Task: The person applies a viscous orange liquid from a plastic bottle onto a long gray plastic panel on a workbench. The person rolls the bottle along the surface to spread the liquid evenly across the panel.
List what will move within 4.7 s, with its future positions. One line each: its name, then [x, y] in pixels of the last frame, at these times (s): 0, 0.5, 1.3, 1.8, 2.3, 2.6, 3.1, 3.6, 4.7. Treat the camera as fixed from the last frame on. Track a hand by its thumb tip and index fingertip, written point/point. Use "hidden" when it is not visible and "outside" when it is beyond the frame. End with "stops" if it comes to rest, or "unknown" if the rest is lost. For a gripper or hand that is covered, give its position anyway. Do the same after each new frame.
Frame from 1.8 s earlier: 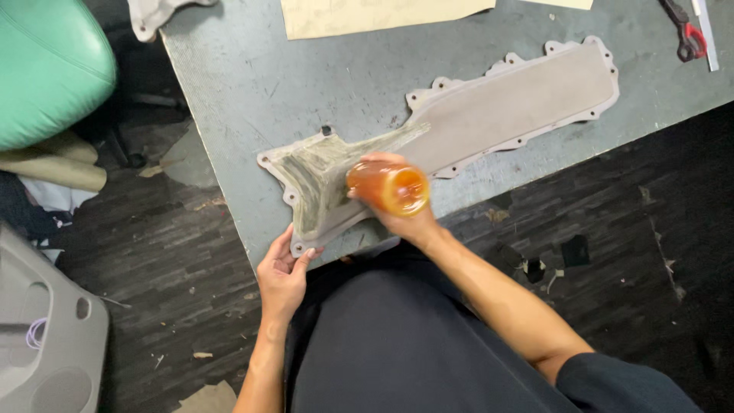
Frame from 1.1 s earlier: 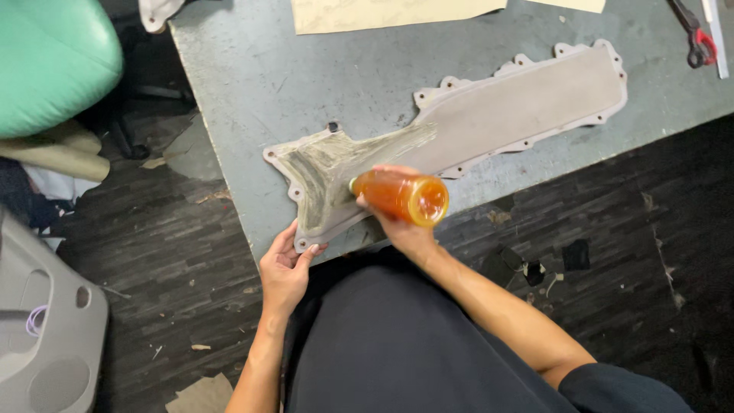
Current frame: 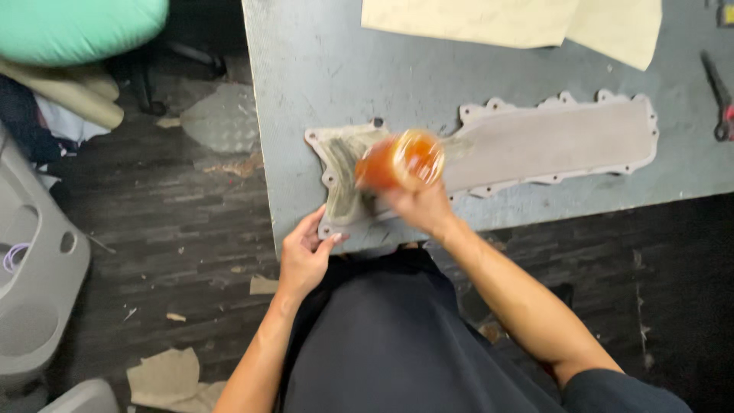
plastic bottle of orange glue: [399, 164] [441, 149] [486, 154] [514, 141] [537, 144] [405, 204] [434, 190] [520, 147] [569, 110]
right hand: [381, 174]/[387, 144] [403, 158]/[420, 135] [443, 154]/[464, 140] [464, 146]/[484, 133] [482, 150]/[495, 139] [401, 200]/[415, 176] [417, 191]/[432, 172] [474, 147]/[488, 137] [517, 114]/[536, 104]

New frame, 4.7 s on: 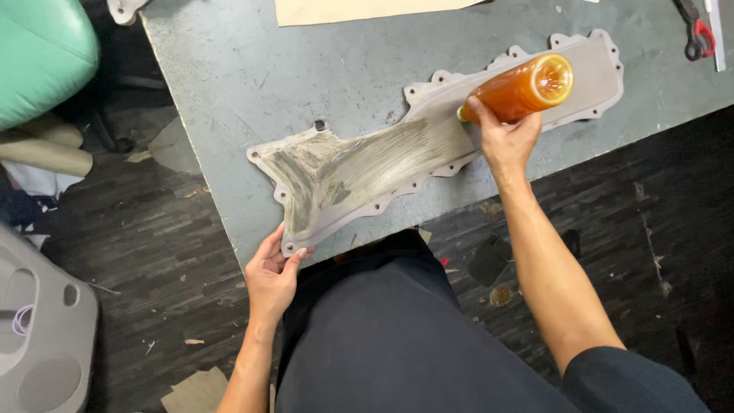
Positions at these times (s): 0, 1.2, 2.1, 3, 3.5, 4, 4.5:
plastic bottle of orange glue: [518, 91] [385, 212] [348, 205] [379, 227] [377, 221] [362, 273] [371, 255]
long gray plastic panel: [432, 141] [429, 135] [405, 155] [412, 150] stops
right hand: [464, 103]/[483, 89] [338, 233]/[357, 205] [321, 197]/[328, 173] [336, 225]/[359, 206] [335, 225]/[355, 211] [327, 248]/[347, 237] [329, 243]/[349, 233]

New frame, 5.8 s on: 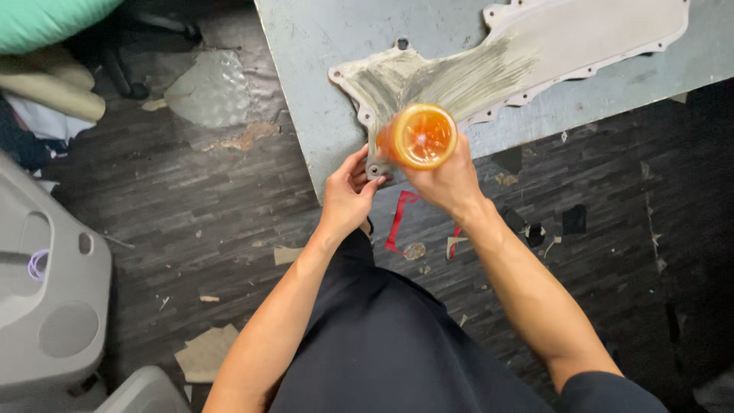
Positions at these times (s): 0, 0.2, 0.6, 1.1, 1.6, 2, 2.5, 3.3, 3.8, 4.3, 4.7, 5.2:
plastic bottle of orange glue: [417, 138] [420, 149] [487, 142] [493, 166] [491, 167] [490, 172] [499, 176] [505, 104] [484, 121] [589, 62] [536, 74] [541, 68]
long gray plastic panel: [505, 65] [499, 69] [522, 74] [539, 74] [537, 77] [531, 79] [533, 86] [526, 69] [525, 77] [527, 82] [545, 45] [563, 47]
left hand: [377, 183]/[369, 150] [376, 183]/[368, 149] [384, 174]/[377, 164] [393, 175]/[387, 174] [385, 186]/[381, 181] [382, 170]/[386, 171] [382, 171]/[384, 172] [376, 168]/[377, 174] [378, 169]/[380, 174] [378, 171]/[379, 175] [383, 154]/[384, 156] [385, 122]/[390, 119]
right hand: [384, 167]/[388, 140] [389, 164]/[403, 131] [437, 147]/[461, 127] [449, 167]/[464, 155] [448, 167]/[464, 152] [441, 174]/[463, 154] [450, 171]/[466, 160] [453, 118]/[472, 103] [443, 121]/[469, 97] [541, 67]/[566, 53] [516, 81]/[536, 55] [519, 84]/[534, 43]

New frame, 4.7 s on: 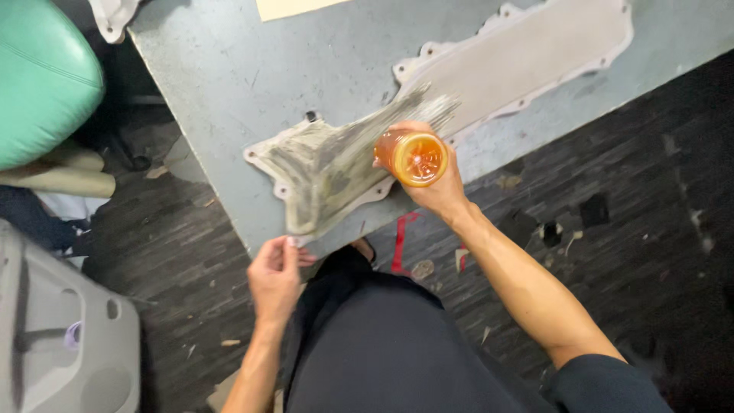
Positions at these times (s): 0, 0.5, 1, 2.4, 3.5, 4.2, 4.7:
plastic bottle of orange glue: [411, 156] [403, 157] [536, 89] [490, 122] [577, 108] [575, 94] [657, 63]
long gray plastic panel: [427, 117] [443, 118] [420, 136] [421, 143] [427, 134] [431, 124] [427, 123]
left hand: [289, 246]/[294, 245] [280, 219]/[290, 212] [277, 251]/[273, 241] [493, 147]/[490, 148] [492, 149]/[492, 148] [498, 145]/[495, 145] [492, 141]/[490, 141]
right hand: [393, 165]/[405, 139] [389, 173]/[387, 140] [509, 128]/[497, 103] [505, 149]/[492, 136] [566, 138]/[553, 131] [570, 120]/[558, 111] [619, 105]/[613, 91]

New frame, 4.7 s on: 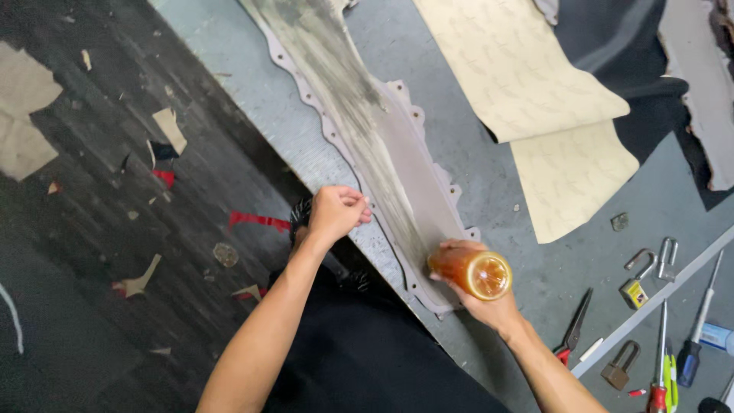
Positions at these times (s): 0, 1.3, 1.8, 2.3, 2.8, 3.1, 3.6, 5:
plastic bottle of orange glue: [473, 272] [505, 293] [468, 219] [493, 280] [415, 87] [496, 280] [470, 155] [426, 57]
left hand: [365, 200]/[364, 203] [409, 284]/[406, 277] [412, 288]/[405, 291] [409, 284]/[403, 284] [412, 292]/[406, 291] [411, 286]/[406, 287] [413, 285]/[408, 286] [421, 288]/[415, 289]
right hand: [429, 267]/[438, 248] [469, 307]/[496, 274] [432, 230]/[451, 205] [455, 274]/[467, 255] [401, 127]/[411, 106] [463, 274]/[471, 255] [440, 186]/[450, 168] [401, 87]/[418, 61]

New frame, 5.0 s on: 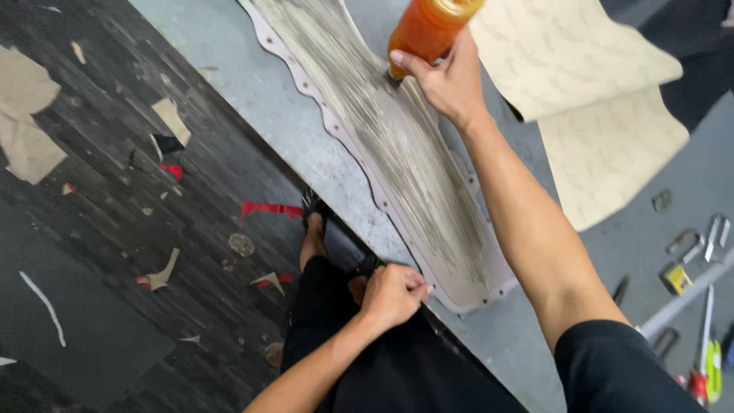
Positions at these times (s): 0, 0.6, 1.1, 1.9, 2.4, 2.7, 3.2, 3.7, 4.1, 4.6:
plastic bottle of orange glue: [430, 28] [447, 48] [482, 39] [491, 80] [498, 40] [477, 41] [444, 43] [428, 39] [405, 43] [382, 51]
right hand: [401, 65]/[421, 33] [410, 89]/[430, 48] [428, 62]/[446, 35] [444, 108]/[462, 74] [445, 69]/[459, 50] [437, 69]/[453, 51] [407, 88]/[422, 57] [393, 92]/[405, 60] [384, 88]/[389, 64] [370, 95]/[374, 72]

